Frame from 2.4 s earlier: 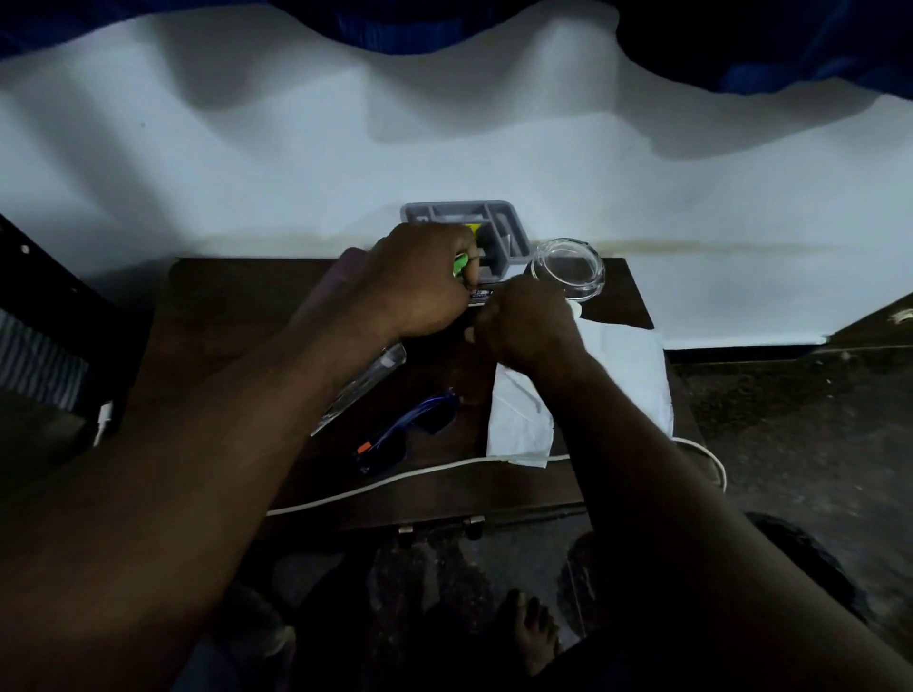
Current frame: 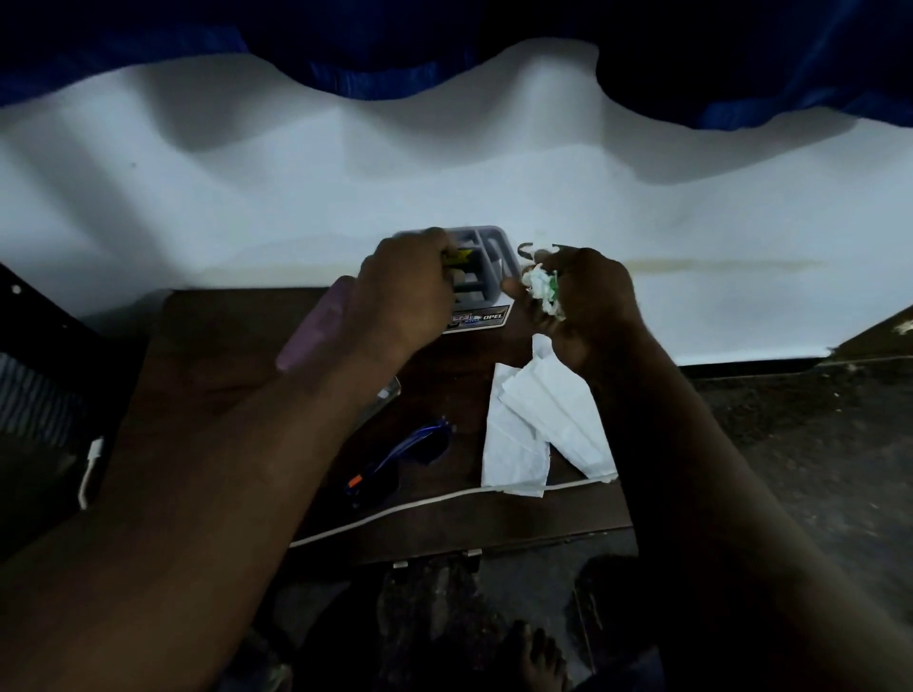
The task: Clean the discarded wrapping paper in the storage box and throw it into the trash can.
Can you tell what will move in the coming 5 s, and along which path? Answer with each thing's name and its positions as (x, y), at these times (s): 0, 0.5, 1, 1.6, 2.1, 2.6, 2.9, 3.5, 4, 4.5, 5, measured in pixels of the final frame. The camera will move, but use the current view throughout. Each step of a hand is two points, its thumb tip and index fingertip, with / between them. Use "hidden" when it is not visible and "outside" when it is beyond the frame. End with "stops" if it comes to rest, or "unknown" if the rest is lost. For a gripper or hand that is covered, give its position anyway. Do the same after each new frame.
gray compartment storage box: (468, 274) (468, 273) (460, 274) (459, 280) (467, 286) (467, 288) (471, 290) (465, 290) (482, 295) (486, 289) (479, 285)
bunch of crumpled white and green wrappers: (542, 288) (545, 296) (548, 304) (515, 289) (489, 373) (520, 291) (547, 284) hidden hidden hidden (575, 286)
left hand: (442, 274)/(453, 255) (442, 298)/(437, 281) (428, 271)/(409, 249) (427, 304)/(412, 296) (431, 317)/(419, 296) (446, 326)/(425, 296) (462, 325)/(429, 286) (439, 318)/(420, 283) (440, 310)/(427, 302) (459, 296)/(429, 288) (474, 291)/(434, 289)

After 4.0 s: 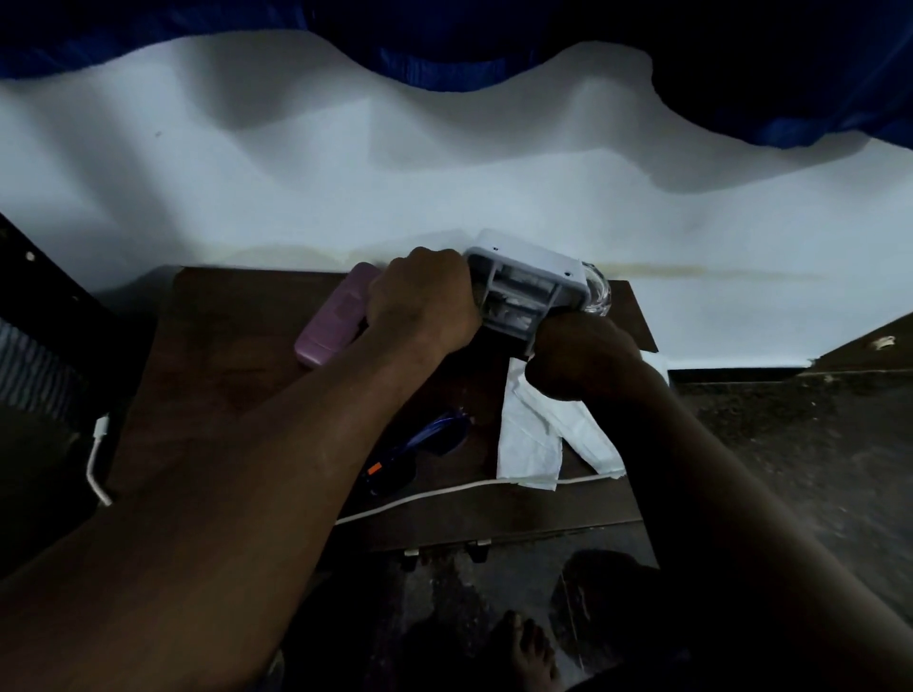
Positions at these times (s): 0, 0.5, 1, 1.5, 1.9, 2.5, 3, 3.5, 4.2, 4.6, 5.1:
gray compartment storage box: (522, 288) (532, 283) (528, 279) (549, 300) (553, 294) (553, 294) (553, 294) (520, 288) (561, 244) stops
bunch of crumpled white and green wrappers: hidden hidden (603, 285) (571, 300) (591, 297) (595, 295) (550, 329) (576, 300) (636, 267) (543, 319) (536, 296)
handful of crumpled paper scraps: hidden hidden hidden hidden hidden (499, 327) (497, 349) (477, 329) (450, 302) stops
left hand: (464, 302)/(451, 293) (486, 289)/(455, 279) (501, 285)/(460, 281) (521, 300)/(502, 273) (535, 412)/(531, 391) (522, 301)/(537, 289) (557, 286)/(560, 297) (466, 281)/(442, 302) (507, 261)/(489, 279) (497, 266)/(480, 285) (487, 271)/(476, 288)
right hand: (540, 365)/(536, 357) (524, 356)/(551, 339) (560, 304)/(588, 306) (589, 290)/(574, 276) (619, 251)/(620, 297) (592, 212)/(617, 278) (540, 254)/(519, 265) (548, 296)/(552, 316) (606, 257)/(606, 245) (524, 318)/(511, 296) (524, 307)/(527, 294)

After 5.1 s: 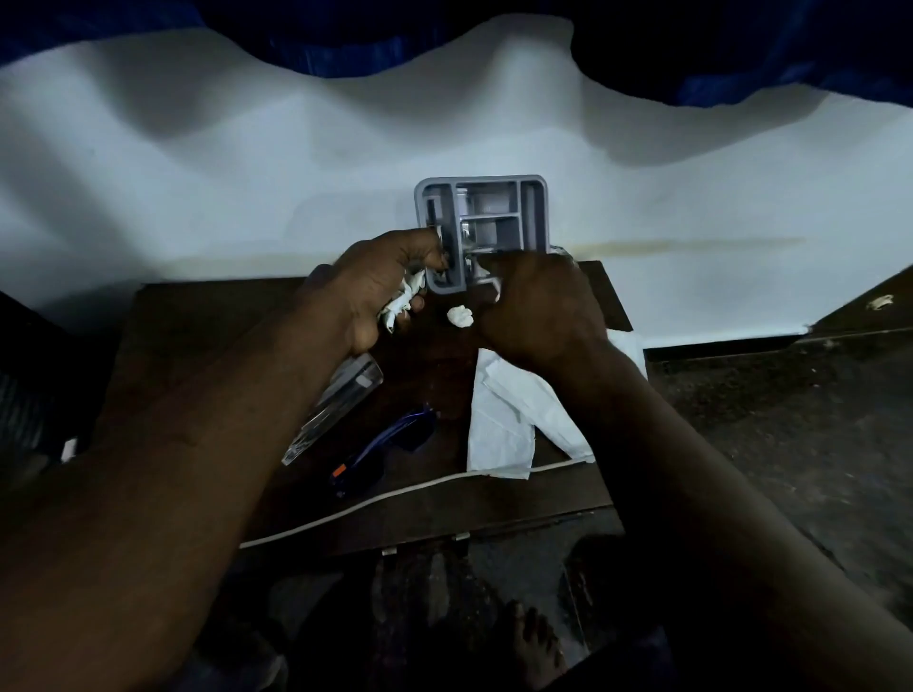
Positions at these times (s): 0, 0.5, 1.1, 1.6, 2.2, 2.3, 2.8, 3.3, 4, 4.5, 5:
gray compartment storage box: (482, 231) (481, 228) (499, 224) (492, 222) (481, 223) (475, 220) (502, 234) (479, 219) (490, 213) (486, 217) (510, 228)
bunch of crumpled white and green wrappers: (489, 284) (542, 259) (488, 303) (509, 268) (548, 252) (532, 260) (488, 299) (542, 283) (527, 303) (529, 263) (484, 297)
handful of crumpled paper scraps: (404, 300) (402, 298) (408, 297) (408, 295) (402, 299) (398, 295) (410, 303) (402, 294) (401, 287) (382, 284) (394, 287)
left hand: (437, 262)/(425, 281) (438, 264)/(427, 276) (452, 266)/(446, 275) (444, 262)/(430, 278) (436, 268)/(431, 283) (432, 266)/(427, 280) (445, 276)/(430, 288) (437, 258)/(425, 277) (458, 220)/(451, 236) (452, 221)/(440, 241) (450, 235)/(444, 252)
right hand: (476, 296)/(482, 283) (519, 278)/(522, 270) (460, 308)/(469, 275) (485, 283)/(482, 272) (520, 268)/(518, 259) (509, 273)/(500, 260) (471, 308)/(482, 297) (507, 257)/(511, 261) (514, 277)/(504, 278) (498, 292)/(483, 274) (455, 302)/(456, 283)

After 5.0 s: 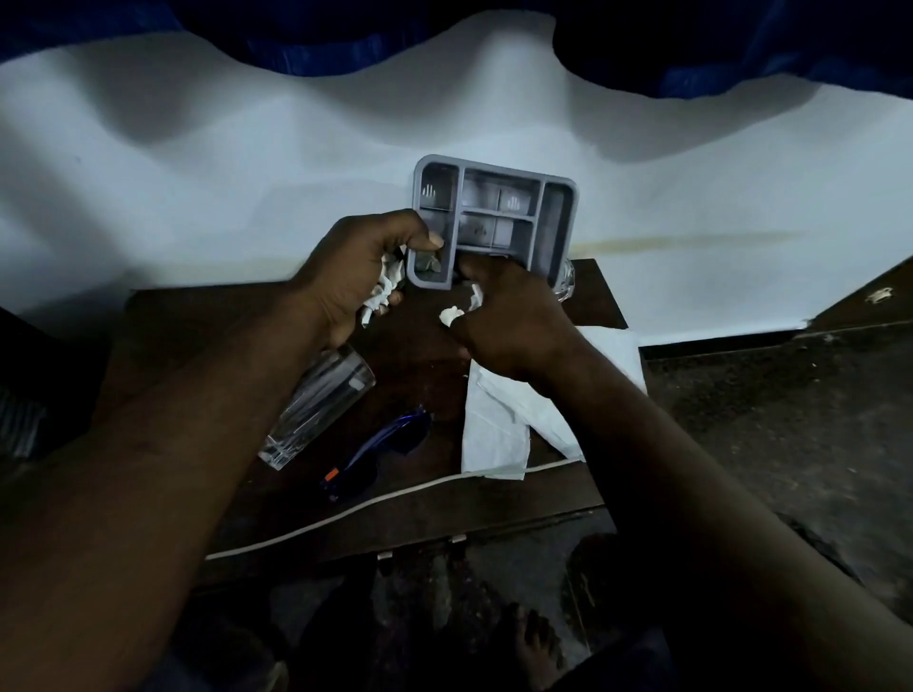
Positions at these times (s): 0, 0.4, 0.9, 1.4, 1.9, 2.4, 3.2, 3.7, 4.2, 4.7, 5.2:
gray compartment storage box: (492, 225) (500, 241) (476, 236) (463, 233) (457, 246) (454, 247) (440, 264) (448, 258) (427, 261) stops
bunch of crumpled white and green wrappers: (475, 297) (473, 343) (466, 340) (525, 319) (555, 287) (528, 325) (453, 341) (460, 318) (497, 326) (513, 333) (567, 460)
handful of crumpled paper scraps: (382, 288) (394, 299) (381, 300) (380, 300) (384, 307) (379, 305) (377, 302) hidden hidden hidden hidden
small white paper wad: (451, 315) (451, 315) (451, 315) (451, 315) (451, 315) (451, 315) (448, 326) (455, 320) (481, 312) (493, 320) hidden
left hand: (437, 235)/(433, 252) (453, 251)/(449, 260) (437, 243)/(426, 267) (427, 243)/(409, 274) (419, 272)/(416, 285) (417, 263)/(405, 281) (395, 250)/(385, 272) (429, 255)/(405, 250) (465, 331)/(450, 334) (476, 360)/(485, 333) (537, 317)/(522, 352)
right hand: (446, 302)/(447, 283) (445, 336)/(444, 310) (425, 326)/(443, 321) (468, 282)/(484, 280) (518, 228)/(542, 236) (495, 294)/(495, 300) (457, 364)/(459, 354) (455, 320)/(452, 307) (497, 298)/(504, 313) (499, 304)/(512, 332) (518, 351)/(499, 344)

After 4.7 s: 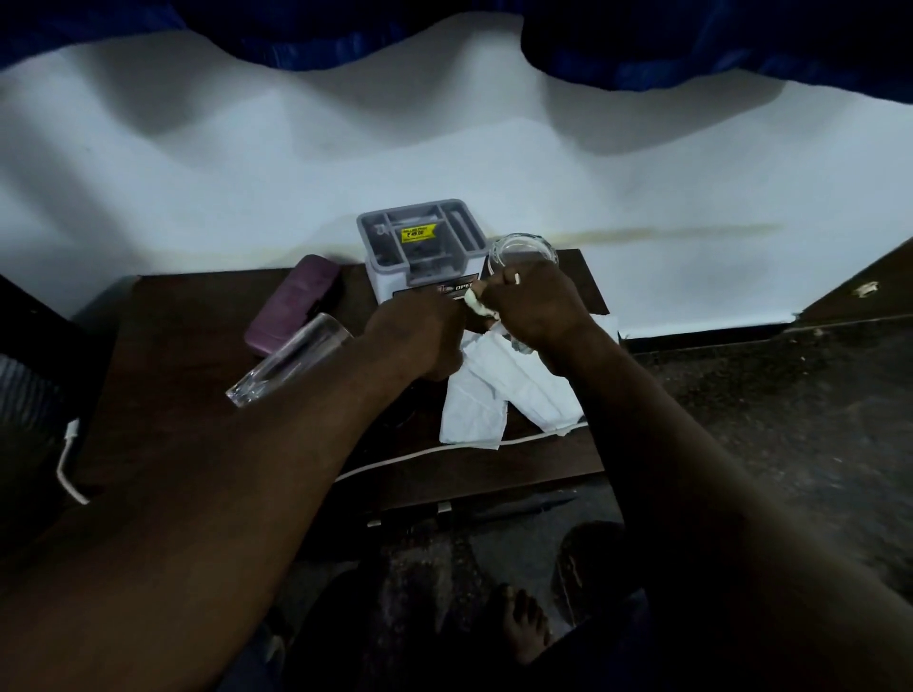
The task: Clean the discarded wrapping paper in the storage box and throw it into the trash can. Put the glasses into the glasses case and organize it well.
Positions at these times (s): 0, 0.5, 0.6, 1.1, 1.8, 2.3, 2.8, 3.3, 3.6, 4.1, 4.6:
bunch of crumpled white and green wrappers: (485, 305) (494, 365) (502, 403) (641, 467) (838, 558) (767, 573) (735, 559) (738, 554) (740, 551) stops
left hand: (460, 340)/(469, 316) (506, 290)/(495, 325) (551, 320)/(529, 349) outside/(911, 425) outside (821, 631)/(835, 599) (759, 595)/(763, 556) (815, 615)/(817, 590) (849, 633)/(827, 610) (527, 613)/(544, 524) (299, 512)/(314, 431)
right hand: (480, 286)/(492, 312) (494, 326)/(476, 320) (527, 335)/(491, 335) outside/(853, 441) outside (869, 598)/(847, 610) (817, 611)/(795, 584) (827, 619)/(802, 598) (833, 619)/(806, 606) (541, 537)/(543, 544) (326, 464)/(333, 454)

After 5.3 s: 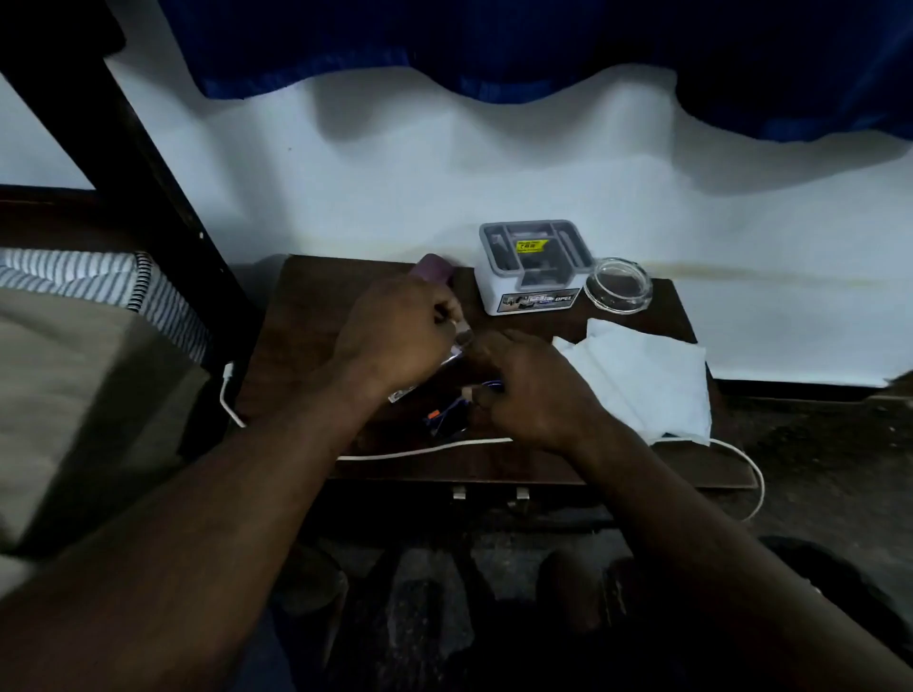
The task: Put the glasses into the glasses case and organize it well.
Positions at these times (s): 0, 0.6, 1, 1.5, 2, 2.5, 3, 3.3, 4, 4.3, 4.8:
purple glasses case: (431, 271) (424, 282) (434, 252) (498, 265) (498, 284) (497, 273) (500, 286) (498, 298) (502, 309) (509, 304) (505, 297)
blue sunglasses with orange tips: (454, 411) (454, 413) (499, 338) (551, 318) (562, 284) (561, 273) (558, 266) (568, 272) (586, 282) (561, 270) (507, 257)
left hand: (447, 323)/(459, 320) (438, 270)/(402, 300) (453, 238)/(397, 268) (523, 289)/(504, 273) (517, 308)/(525, 288) (519, 252)/(515, 264) (501, 261)/(514, 274) (465, 303)/(480, 282) (484, 283)/(491, 293) (489, 285)/(502, 288) (459, 251)/(491, 278)
right hand: (471, 392)/(470, 363) (469, 397)/(463, 381) (502, 347)/(505, 347) (564, 301)/(539, 294) (518, 276)/(527, 280) (528, 261)/(533, 252) (525, 260)/(540, 250) (541, 265)/(549, 254) (609, 223)/(570, 234) (562, 222)/(556, 234) (549, 265)/(541, 232)

